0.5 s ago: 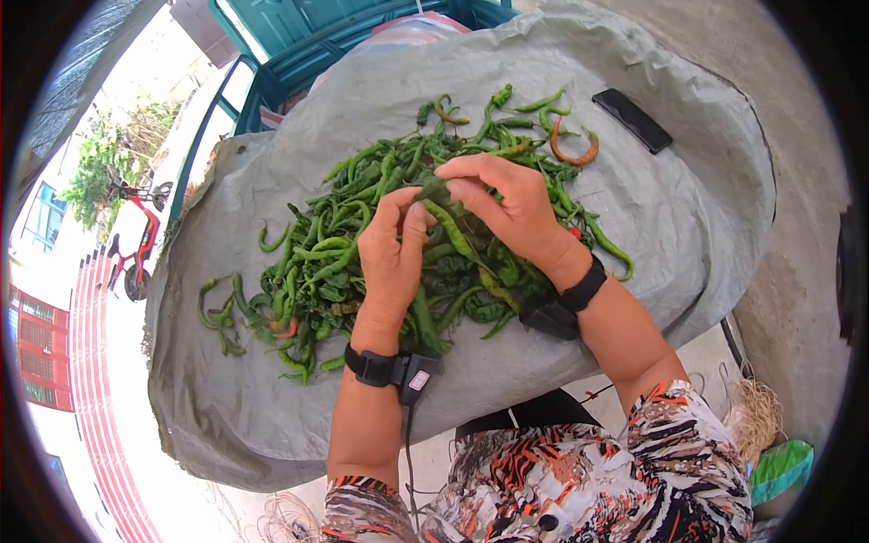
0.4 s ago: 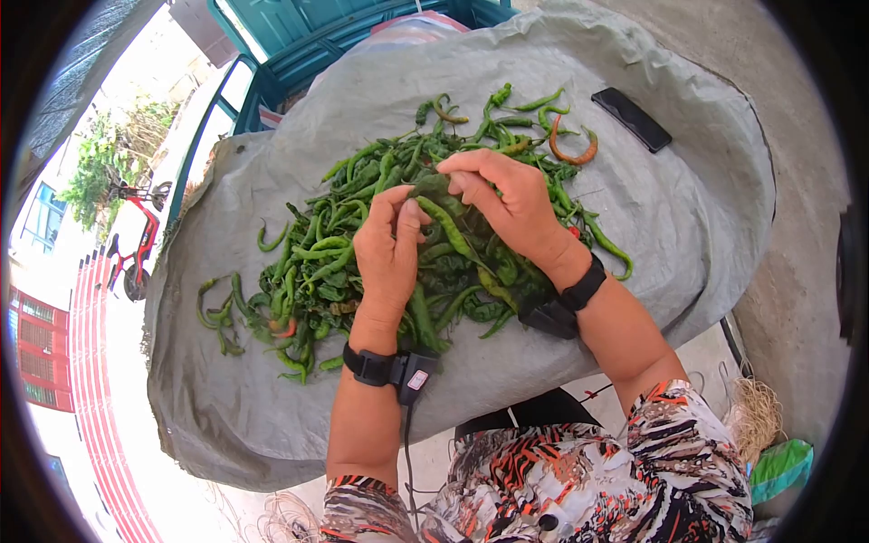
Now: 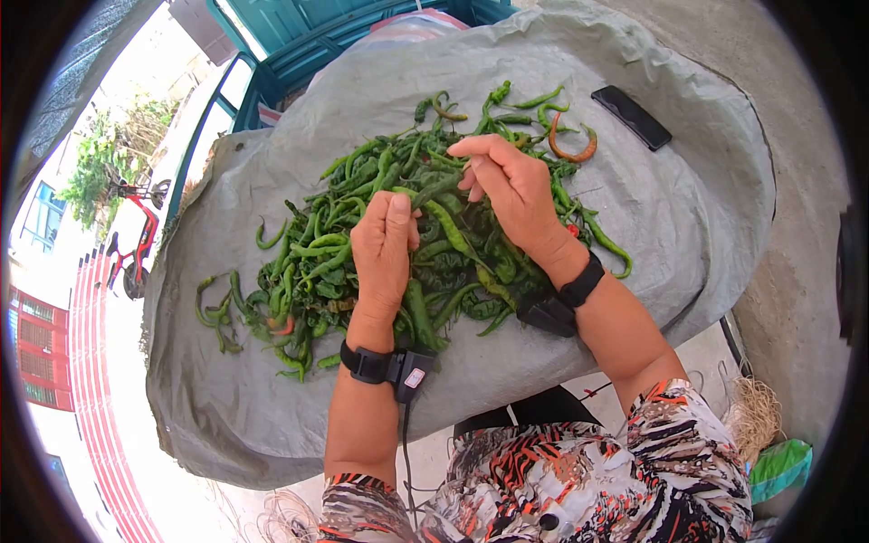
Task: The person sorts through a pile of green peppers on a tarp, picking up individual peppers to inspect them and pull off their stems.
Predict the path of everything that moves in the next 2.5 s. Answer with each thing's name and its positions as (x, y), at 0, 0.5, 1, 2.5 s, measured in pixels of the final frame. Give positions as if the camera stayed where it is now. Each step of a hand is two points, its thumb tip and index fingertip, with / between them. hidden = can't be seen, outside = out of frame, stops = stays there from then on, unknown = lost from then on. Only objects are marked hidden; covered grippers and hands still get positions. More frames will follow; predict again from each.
dark green pepper: (434, 189) (455, 121) hidden hidden
long light green pepper: (449, 227) (449, 227) (447, 225) (468, 129)
left hand: (399, 192)/(413, 214) (405, 212)/(416, 186) (410, 212)/(413, 189) (421, 205)/(408, 178)
right hand: (480, 159)/(459, 150) (507, 129)/(493, 112) (483, 145)/(470, 135) (486, 152)/(484, 120)

